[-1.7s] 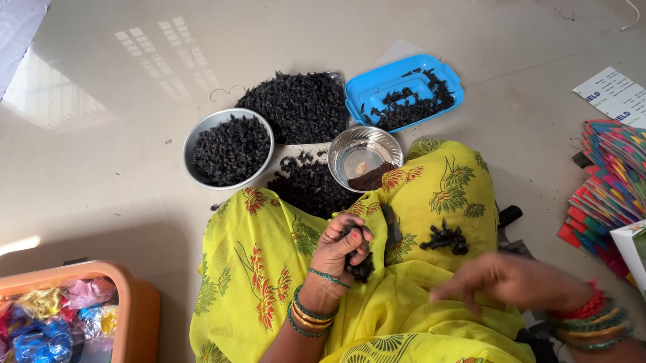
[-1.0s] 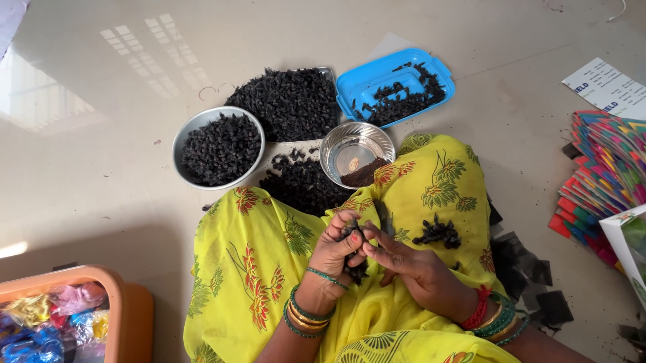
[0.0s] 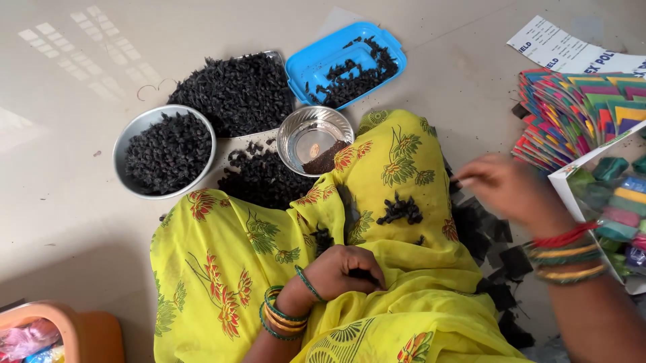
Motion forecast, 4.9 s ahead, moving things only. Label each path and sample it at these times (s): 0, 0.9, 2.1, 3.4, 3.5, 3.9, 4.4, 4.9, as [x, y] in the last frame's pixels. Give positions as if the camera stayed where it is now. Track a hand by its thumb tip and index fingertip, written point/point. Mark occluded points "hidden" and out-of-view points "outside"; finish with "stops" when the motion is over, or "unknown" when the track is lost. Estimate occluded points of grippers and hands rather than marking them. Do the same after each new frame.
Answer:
black fabric bud garland: [359, 273] [354, 268] [321, 245] [326, 245] [322, 239] [329, 242] [318, 247] [322, 247]
small black fabric bud: hidden [404, 192] [361, 195] [346, 225] hidden hidden hidden hidden
left hand: [374, 293]/[380, 286] [375, 287]/[376, 283] [329, 216]/[328, 216] [339, 230]/[339, 226] [339, 225]/[335, 221] [343, 227]/[341, 224] [331, 235]/[324, 219] [337, 234]/[328, 228]
right hand: [466, 183]/[459, 176] [405, 192]/[401, 185] [375, 196]/[368, 191] [346, 215]/[343, 220] [359, 199]/[358, 204] [345, 227]/[346, 233] [408, 205]/[389, 175] [354, 256]/[337, 194]

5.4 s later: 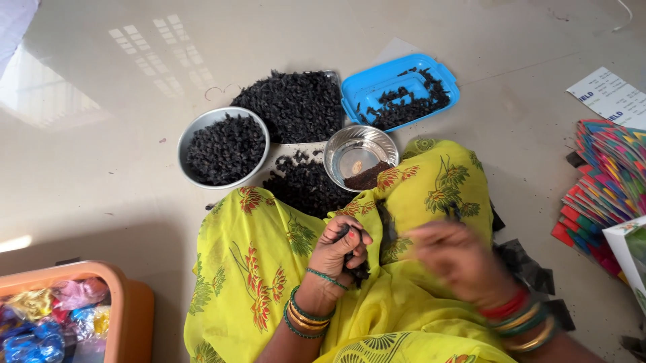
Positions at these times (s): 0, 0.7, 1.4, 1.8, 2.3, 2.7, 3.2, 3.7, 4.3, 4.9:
black fabric bud garland: [355, 257] [357, 263] [356, 260] [365, 258] [368, 246] [361, 247] [366, 238] [370, 228] [358, 230] [346, 232]
left hand: [354, 231]/[353, 227] [359, 247]/[355, 241] [359, 236]/[361, 232] [382, 255]/[378, 253] [386, 247]/[386, 244] [370, 231]/[369, 232] [377, 211]/[378, 214] [393, 222]/[390, 223] [372, 214]/[372, 218] [355, 216]/[355, 214]
right hand: [433, 251]/[422, 230] [388, 257]/[389, 187] [437, 267]/[418, 243] [572, 232]/[563, 224] [381, 206]/[378, 207] [386, 209]/[382, 206] [407, 194]/[398, 192] [402, 204]/[401, 199] [413, 224]/[410, 227] [408, 221]/[407, 226]

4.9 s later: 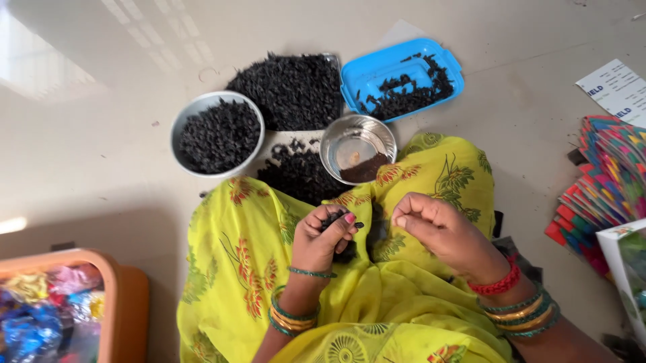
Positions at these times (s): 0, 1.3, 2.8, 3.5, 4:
black fabric bud garland: [339, 232] [363, 250] [356, 249] stops
left hand: [348, 216]/[349, 214] [382, 254]/[383, 253] [362, 232]/[363, 229] [363, 240]/[352, 228] [357, 235]/[353, 223]
right hand: [402, 223]/[401, 228] [397, 222]/[395, 223] [416, 271]/[382, 239] [426, 263]/[407, 226] [394, 271]/[361, 243]

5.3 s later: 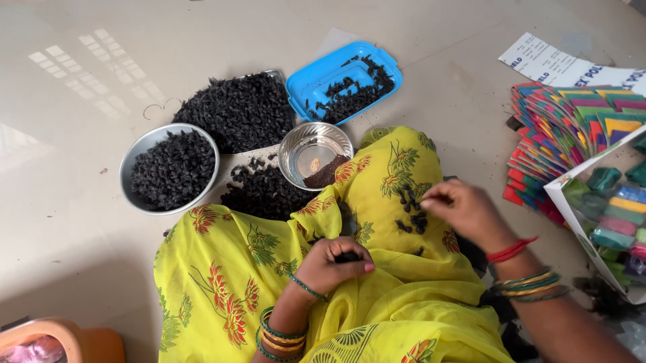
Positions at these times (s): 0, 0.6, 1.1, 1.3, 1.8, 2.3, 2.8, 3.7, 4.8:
black fabric bud garland: [347, 258] [326, 254] [335, 251] [333, 251] [325, 242] [339, 262] [329, 249] [329, 256] [324, 256]
small black fabric bud: hidden [415, 195] [355, 228] [347, 231] hidden hidden hidden hidden hidden
left hand: [370, 269]/[368, 267] [338, 230]/[337, 229] [346, 231]/[348, 228] [343, 233]/[343, 230] [347, 240]/[343, 238] [351, 246]/[351, 243] [336, 229]/[334, 227] [337, 246]/[328, 239] [325, 245]/[324, 234]
right hand: [426, 206]/[427, 197] [422, 201]/[423, 190] [364, 236]/[364, 227] [356, 242]/[357, 236] [388, 230]/[387, 233] [367, 244]/[365, 248] [360, 268]/[361, 272] [386, 277]/[376, 248] [433, 311]/[394, 316]

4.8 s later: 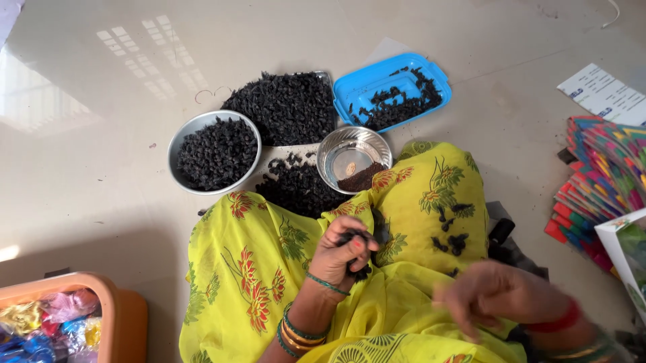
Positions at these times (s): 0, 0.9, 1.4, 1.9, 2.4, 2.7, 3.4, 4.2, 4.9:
black fabric bud garland: [356, 252] [354, 255] [369, 254] [363, 260] [365, 259] [367, 254] [361, 250] [362, 249] [371, 255]
small black fabric bud: hidden hidden hidden [452, 206] [423, 207] [378, 228] hidden hidden hidden
left hand: [359, 241]/[358, 230] [360, 232]/[363, 226] [383, 256]/[379, 252] [372, 235]/[372, 238] [375, 234]/[375, 234] [375, 236]/[376, 231] [380, 244]/[379, 243] [379, 236]/[376, 233] [390, 256]/[388, 252]
right hand: [463, 321]/[426, 318] [523, 221]/[515, 227] [510, 221]/[497, 204] [455, 207]/[451, 199] [434, 208]/[428, 204] [390, 236]/[395, 232] [420, 245]/[415, 246] [405, 253]/[403, 259] [431, 233]/[426, 236]

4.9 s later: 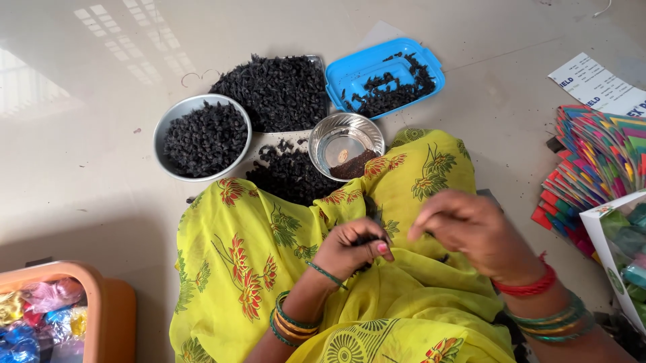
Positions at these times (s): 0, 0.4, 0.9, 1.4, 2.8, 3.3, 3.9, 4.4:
black fabric bud garland: [365, 246] [358, 248] [354, 251] [347, 247] [350, 248] [358, 247] [355, 254] [362, 253]
small black fabric bud: hidden hidden hidden hidden hidden hidden [449, 201] [374, 227]
left hand: [385, 246]/[383, 243] [372, 237]/[365, 229] [355, 224]/[353, 214] [342, 217]/[344, 216] [356, 226]/[359, 222] [378, 235]/[376, 234] [365, 221]/[364, 222] [374, 230]/[377, 230]
right hand: [427, 223]/[421, 226] [439, 288]/[426, 287] [400, 265]/[366, 241] [507, 209]/[518, 160] [547, 206]/[544, 205] [447, 210]/[458, 207] [444, 201]/[447, 195] [388, 240]/[390, 232]

